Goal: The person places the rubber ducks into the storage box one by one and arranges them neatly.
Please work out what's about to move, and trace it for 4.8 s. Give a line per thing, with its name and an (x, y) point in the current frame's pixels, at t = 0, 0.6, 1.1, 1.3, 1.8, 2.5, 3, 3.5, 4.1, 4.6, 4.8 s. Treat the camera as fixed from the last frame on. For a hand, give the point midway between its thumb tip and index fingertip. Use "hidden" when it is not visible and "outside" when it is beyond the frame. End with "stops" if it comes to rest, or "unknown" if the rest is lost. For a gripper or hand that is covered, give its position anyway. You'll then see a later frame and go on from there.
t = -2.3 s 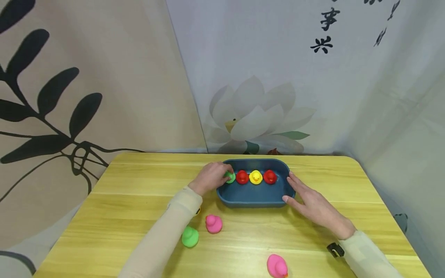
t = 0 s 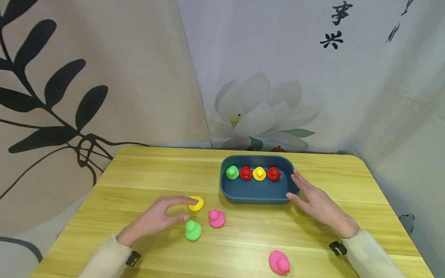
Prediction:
green rubber duck: (193, 231) (193, 231) (192, 232) (193, 232) (195, 227) (210, 211) (223, 200) (234, 188) (239, 181) (237, 183) (236, 184)
left hand: (190, 210) (189, 227) (187, 228) (187, 229) (189, 225) (204, 209) (218, 197) (229, 186) (236, 179) (236, 182) (235, 184)

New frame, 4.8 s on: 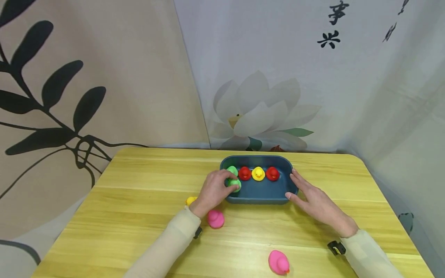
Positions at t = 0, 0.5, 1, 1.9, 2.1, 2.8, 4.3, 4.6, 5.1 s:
yellow rubber duck: (192, 202) (192, 202) (192, 202) (192, 202) (192, 202) (194, 204) (206, 190) (212, 185) (227, 181)
left hand: (234, 184) (234, 187) (235, 185) (201, 175) (196, 181) (188, 200) (197, 189) (203, 185) (219, 180)

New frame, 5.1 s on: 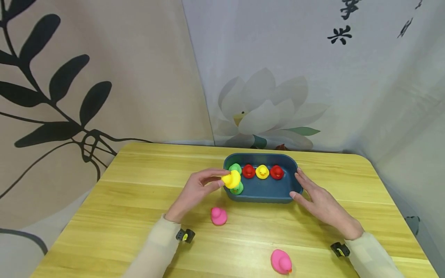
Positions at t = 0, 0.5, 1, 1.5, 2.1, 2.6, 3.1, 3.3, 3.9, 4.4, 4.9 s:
yellow rubber duck: (232, 179) (241, 179) (248, 179) (251, 180) (252, 184) stops
left hand: (222, 178) (234, 177) (243, 178) (247, 179) (248, 183) (248, 185) (246, 179) (238, 176) (224, 190) (218, 206) (216, 212)

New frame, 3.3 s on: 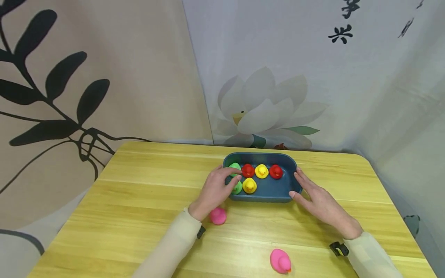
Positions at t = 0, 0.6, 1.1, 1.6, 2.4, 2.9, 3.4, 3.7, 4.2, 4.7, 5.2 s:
pink rubber duck: (218, 216) (218, 216) (218, 216) (218, 216) (220, 213) (235, 204) (256, 192) (263, 187) (268, 185) (268, 187) (267, 189)
left hand: (237, 176) (223, 190) (218, 206) (215, 212) (217, 210) (231, 201) (251, 189) (259, 184) (265, 182) stops

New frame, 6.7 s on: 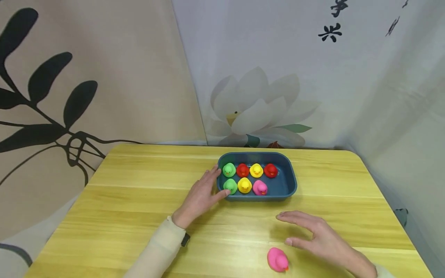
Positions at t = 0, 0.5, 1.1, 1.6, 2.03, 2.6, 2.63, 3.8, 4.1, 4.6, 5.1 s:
pink rubber duck: (278, 259) (278, 259) (277, 260) (278, 254) (277, 245) (274, 236) (274, 235) (277, 193) (276, 185) (275, 180) hidden
right hand: (276, 229) (275, 254) (274, 262) (275, 256) (274, 246) (271, 234) (271, 233) (276, 190) (273, 184) (272, 180) unknown

